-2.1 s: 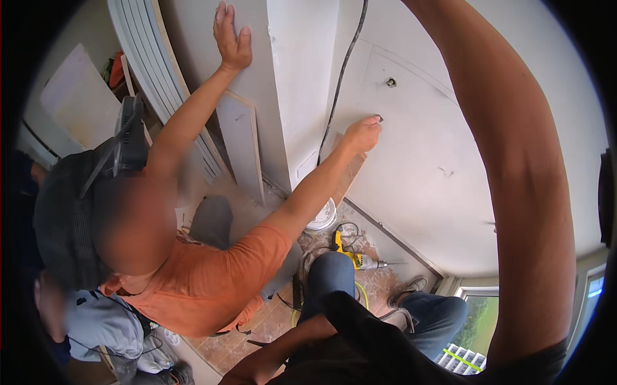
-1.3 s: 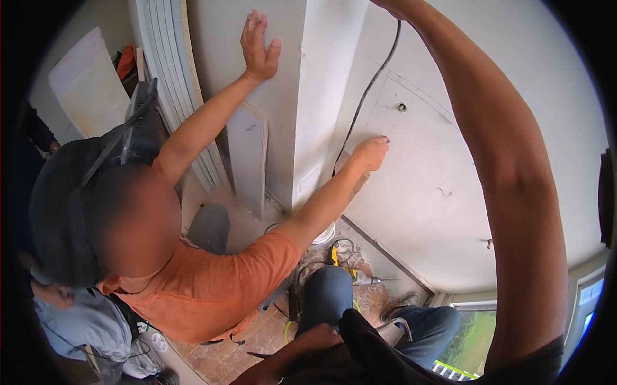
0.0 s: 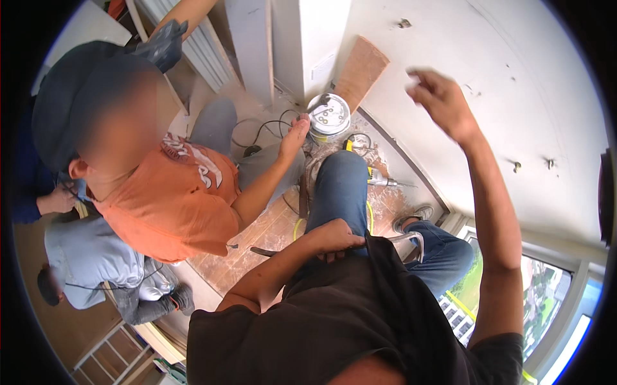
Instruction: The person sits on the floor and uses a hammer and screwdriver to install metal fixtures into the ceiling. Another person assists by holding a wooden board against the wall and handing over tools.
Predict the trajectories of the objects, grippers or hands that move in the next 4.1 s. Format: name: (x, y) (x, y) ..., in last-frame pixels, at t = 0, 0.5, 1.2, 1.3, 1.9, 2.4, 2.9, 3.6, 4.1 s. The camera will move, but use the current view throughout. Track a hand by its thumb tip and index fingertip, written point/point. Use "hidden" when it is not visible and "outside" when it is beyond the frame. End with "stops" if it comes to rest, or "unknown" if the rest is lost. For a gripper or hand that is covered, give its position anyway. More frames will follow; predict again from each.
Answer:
dark metal crowbar: (333, 248) (365, 239) (349, 237) (348, 236) (345, 242) (349, 243) (347, 244) (366, 204) (362, 199)
left hand: (362, 241)/(346, 252) (355, 231)/(340, 242) (346, 225)/(332, 234) (346, 224)/(331, 234) (352, 229)/(337, 238) (353, 229)/(336, 239) (352, 234)/(334, 244) (371, 211)/(368, 209) (364, 206)/(362, 207)
right hand: (408, 90)/(409, 77) (456, 224)/(453, 222) (543, 147)/(536, 144) (542, 145)/(536, 146) (545, 145)/(540, 144) (544, 145)/(539, 144) (477, 217)/(478, 222) (462, 233)/(464, 236) (458, 237)/(462, 239)

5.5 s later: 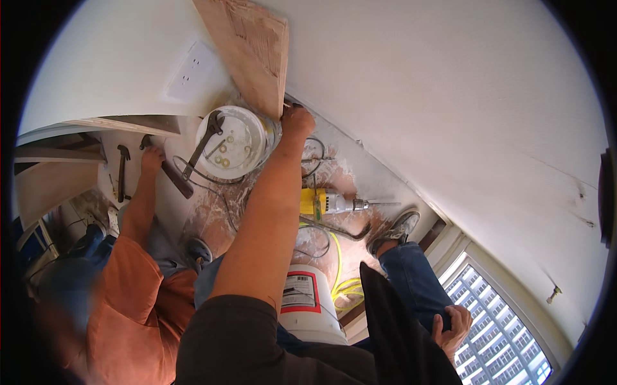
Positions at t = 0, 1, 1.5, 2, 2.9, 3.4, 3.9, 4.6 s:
left hand: (308, 117)/(301, 112) (312, 164)/(304, 159) (231, 235)/(235, 231) (214, 253)/(208, 244) (218, 245)/(210, 237) (226, 245)/(216, 235) (219, 244)/(213, 234) (223, 236)/(220, 223)
right hand: (439, 315)/(449, 311) (435, 307)/(445, 303) (488, 303)/(500, 291) (572, 284)/(591, 255) outside/(486, 383) (457, 271)/(463, 262) (456, 274)/(460, 266) (454, 273)/(456, 268)

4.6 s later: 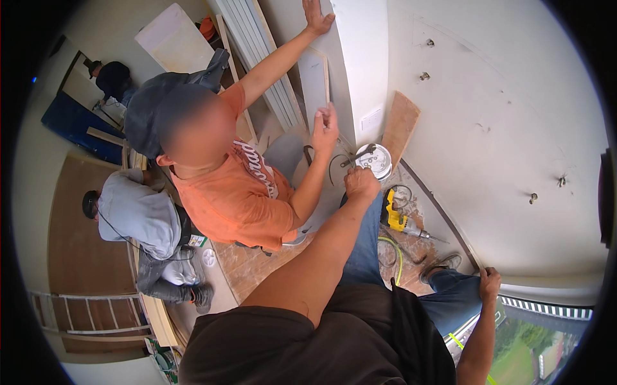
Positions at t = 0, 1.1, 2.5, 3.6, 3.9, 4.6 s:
right hand: (483, 269)/(485, 271) (483, 271)/(485, 273) (497, 264)/(499, 260) outside outside (486, 264)/(494, 263)

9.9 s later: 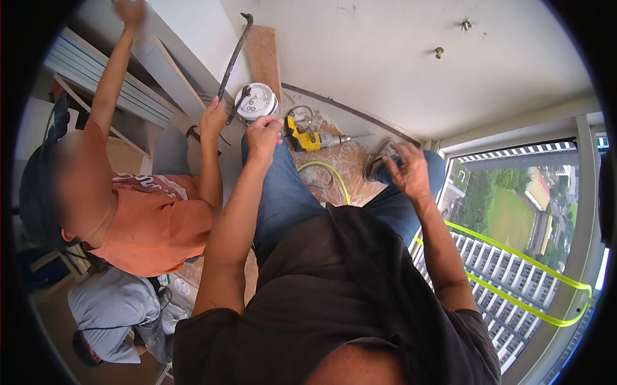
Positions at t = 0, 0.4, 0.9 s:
left hand: (282, 121)/(281, 121) (301, 103)/(300, 105) (323, 131)/(320, 131)
right hand: (388, 158)/(395, 147) (425, 142)/(433, 134) (429, 151)/(434, 140)

